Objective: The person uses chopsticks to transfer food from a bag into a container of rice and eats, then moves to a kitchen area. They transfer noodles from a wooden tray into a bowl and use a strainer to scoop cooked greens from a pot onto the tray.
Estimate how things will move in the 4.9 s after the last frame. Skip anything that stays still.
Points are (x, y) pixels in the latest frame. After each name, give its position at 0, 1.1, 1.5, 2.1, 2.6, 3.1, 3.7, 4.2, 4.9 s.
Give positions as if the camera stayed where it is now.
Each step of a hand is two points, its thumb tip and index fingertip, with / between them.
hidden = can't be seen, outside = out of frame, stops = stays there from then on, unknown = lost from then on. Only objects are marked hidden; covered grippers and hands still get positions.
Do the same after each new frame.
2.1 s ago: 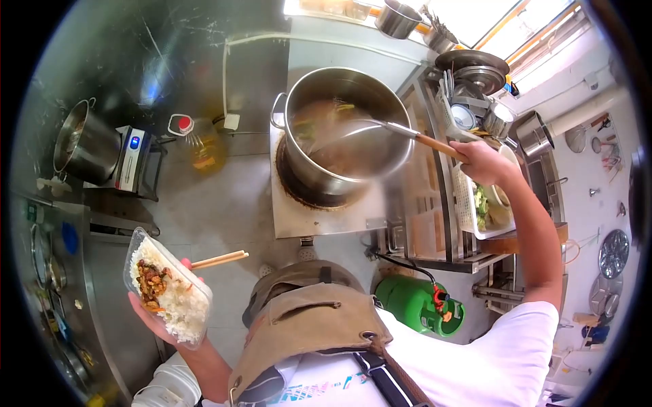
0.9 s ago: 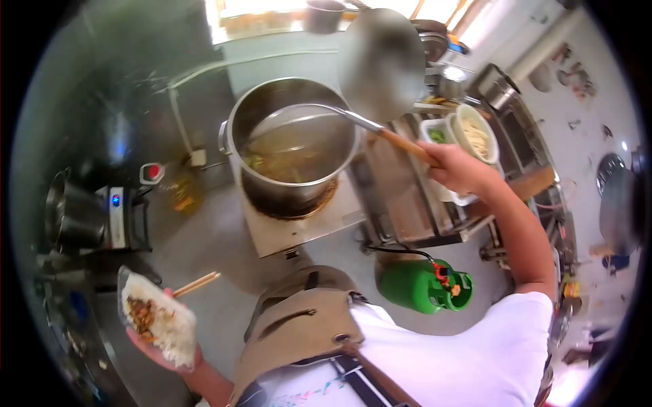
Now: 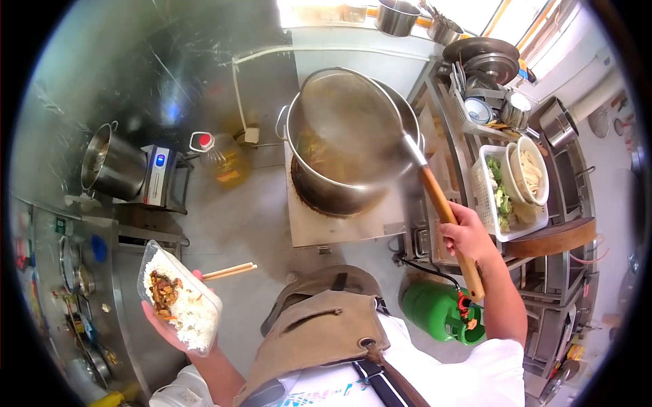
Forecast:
clear plastic container of rice: (180, 298) (190, 294) (192, 295) (195, 304) (172, 335) (141, 354) (91, 311) (72, 283) (58, 287)
pair of wooden chopsticks: (227, 272) (237, 266) (238, 265) (244, 271) (196, 310) (146, 329) (70, 273) (53, 257) (44, 266)
mesh strainer with wooden handle: (405, 142) (425, 128) (420, 129) (373, 156) (361, 165) (361, 165) hidden hidden hidden
left hand: (145, 301)/(162, 266) (154, 296)/(172, 263) (155, 297)/(174, 263) (158, 315)/(174, 276) (146, 345)/(151, 312) (127, 364)/(130, 336) (88, 331)/(84, 302) (71, 306)/(67, 280) (56, 301)/(54, 280)
right hand: (442, 229)/(435, 207) (446, 224)/(448, 192) (441, 224)/(438, 197) (417, 213)/(402, 209) (329, 272)/(327, 265) (141, 318)/(145, 323) (58, 258)/(63, 252) (44, 245)/(50, 243) (38, 260)/(40, 256)

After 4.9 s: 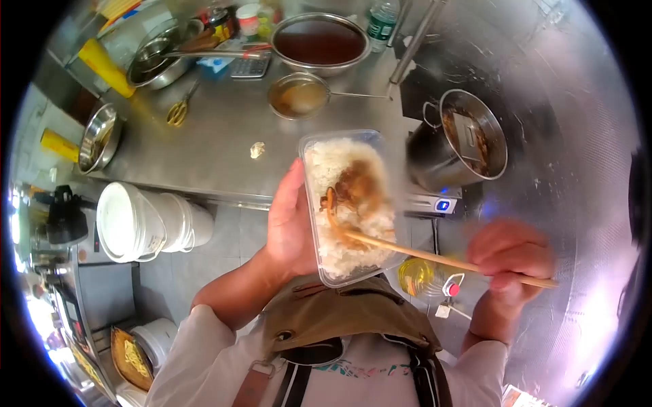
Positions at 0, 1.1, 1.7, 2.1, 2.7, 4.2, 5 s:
clear plastic container of rice: (351, 208) (442, 167) (431, 164) (430, 167) (479, 165) (471, 226) (418, 214)
pair of wooden chopsticks: (450, 261) (514, 170) (518, 194) (503, 181) (588, 232) (529, 255) (476, 188)
left hand: (294, 158)/(363, 158) (382, 112)/(442, 112) (376, 115)/(434, 114) (353, 114)/(429, 106) (392, 122)/(457, 116) (390, 152)/(455, 168) (331, 172)/(410, 152)
right hand: (488, 291)/(485, 263) (581, 174)/(551, 169) (571, 206)/(556, 194) (578, 170)/(560, 179) (602, 154)/(586, 182) (578, 159)/(568, 186) (506, 149)/(504, 166)

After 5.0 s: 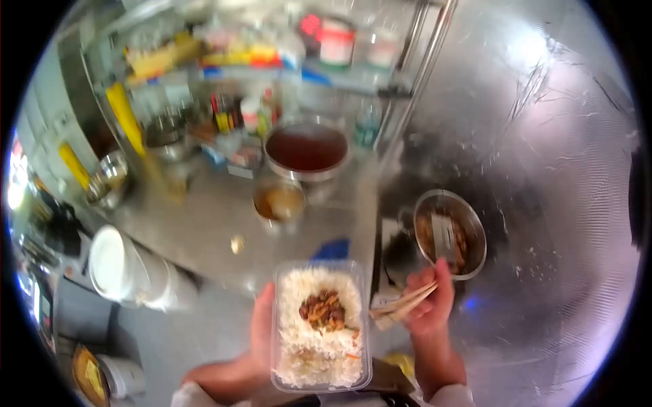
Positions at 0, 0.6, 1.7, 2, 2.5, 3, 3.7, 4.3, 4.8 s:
clear plastic container of rice: (321, 326) (296, 304) (203, 284) (228, 276) (250, 268) (234, 280) (240, 273) (280, 289) (306, 328)
pair of wooden chopsticks: (404, 302) (345, 307) (257, 280) (280, 274) (282, 271) (283, 267) (287, 269) (318, 280) (328, 309)
left hand: (258, 285)/(316, 279) (236, 279)/(293, 265) (162, 268)/(197, 244) (186, 264)/(227, 240) (200, 267)/(236, 234) (188, 269)/(225, 234) (206, 263)/(235, 240) (250, 274)/(277, 245) (279, 318)/(302, 291)
right hand: (444, 262)/(434, 281) (331, 331)/(325, 312) (554, 230)/(568, 191) (575, 222)/(580, 183) (544, 252)/(550, 220) (534, 246)/(535, 222) (516, 374)/(501, 368) (491, 345)/(476, 349) (406, 335)/(400, 346)

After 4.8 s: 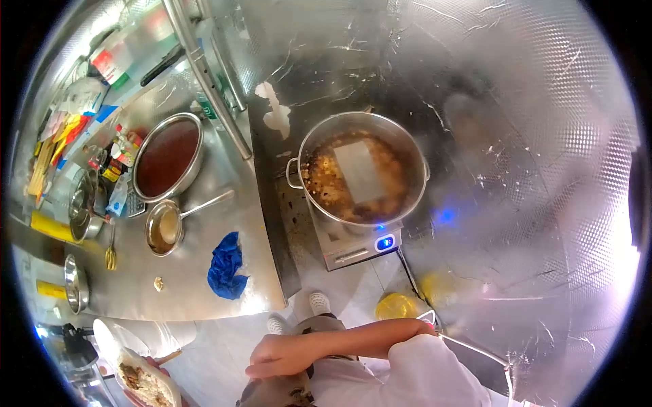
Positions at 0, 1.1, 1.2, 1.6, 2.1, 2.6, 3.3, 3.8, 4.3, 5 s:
clear plastic container of rice: (146, 382) outside outside outside (184, 394) (192, 363) (199, 348) (194, 367) (196, 386) outside
pair of wooden chopsticks: (168, 357) outside outside outside (214, 374) (235, 339) (244, 327) (233, 344) (157, 346) hidden
left hand: (126, 378)/(118, 359) outside outside outside outside/(154, 385) (163, 362)/(167, 333) (168, 341)/(182, 313) (162, 358)/(178, 328) outside/(173, 373) outside
right hand: (251, 374)/(268, 376) outside outside outside (188, 376)/(180, 366) (212, 331)/(197, 323) (232, 321)/(212, 305) (215, 340)/(199, 323) (135, 311)/(151, 318) unknown

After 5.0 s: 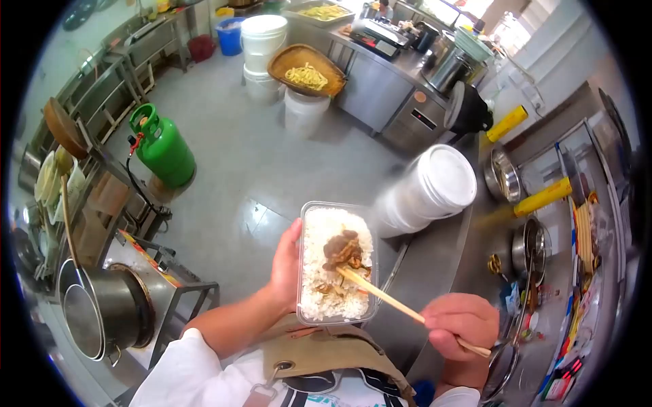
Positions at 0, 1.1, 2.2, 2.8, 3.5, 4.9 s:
clear plastic container of rice: (337, 264) (311, 81) (342, 20) (394, 55) (400, 66) (458, 300)
pair of wooden chopsticks: (413, 312) (362, 60) hidden (428, 36) (439, 68) (465, 318)
left hand: (299, 217)/(351, 222) (274, 63)/(307, 61) (327, 4)/(352, 17) (377, 29)/(394, 53) (391, 43)/(412, 67) (475, 286)/(463, 291)
right hand: (432, 340)/(436, 328) (392, 69)/(385, 68) outside/(409, 12) (448, 53)/(440, 61) (465, 95)/(455, 90) (460, 337)/(456, 332)

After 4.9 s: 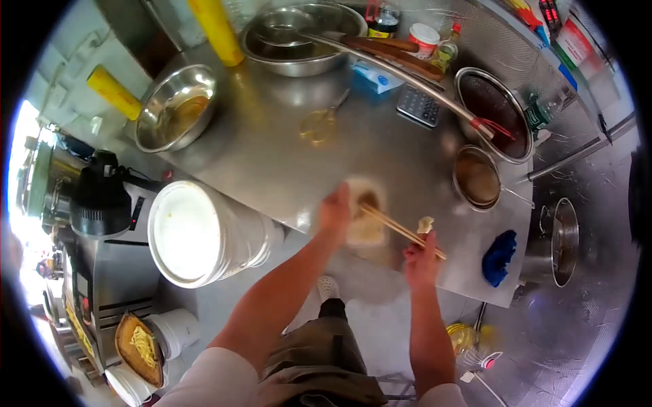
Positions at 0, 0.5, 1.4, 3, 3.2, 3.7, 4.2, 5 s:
clear plastic container of rice: (366, 213) (364, 195) stops
woven bamboo tray: (139, 348) (139, 348) (139, 348) (105, 353) (88, 315) (81, 145) (98, 79) (58, 198)
pile of flat yellow noodles: (144, 346) (144, 346) (144, 346) (112, 353) (88, 308) (104, 138) (149, 114) (188, 124)
yellow-tipped tongs: hidden hidden hidden (90, 338) (63, 290) (221, 151) (182, 133) (168, 94)
left hand: (343, 185)/(351, 199) (264, 254)/(273, 256) (218, 379)/(224, 380) (124, 403)/(125, 395) (94, 382)/(93, 375) (28, 194)/(29, 185) (37, 112)/(38, 102) (44, 306)/(44, 303)
right hand: (434, 233)/(424, 238) (433, 220)/(423, 231) (245, 308)/(253, 309) (101, 361)/(93, 341) (81, 323)/(70, 298) (218, 200)/(229, 173) (185, 165)/(193, 153) (182, 97)/(184, 100)

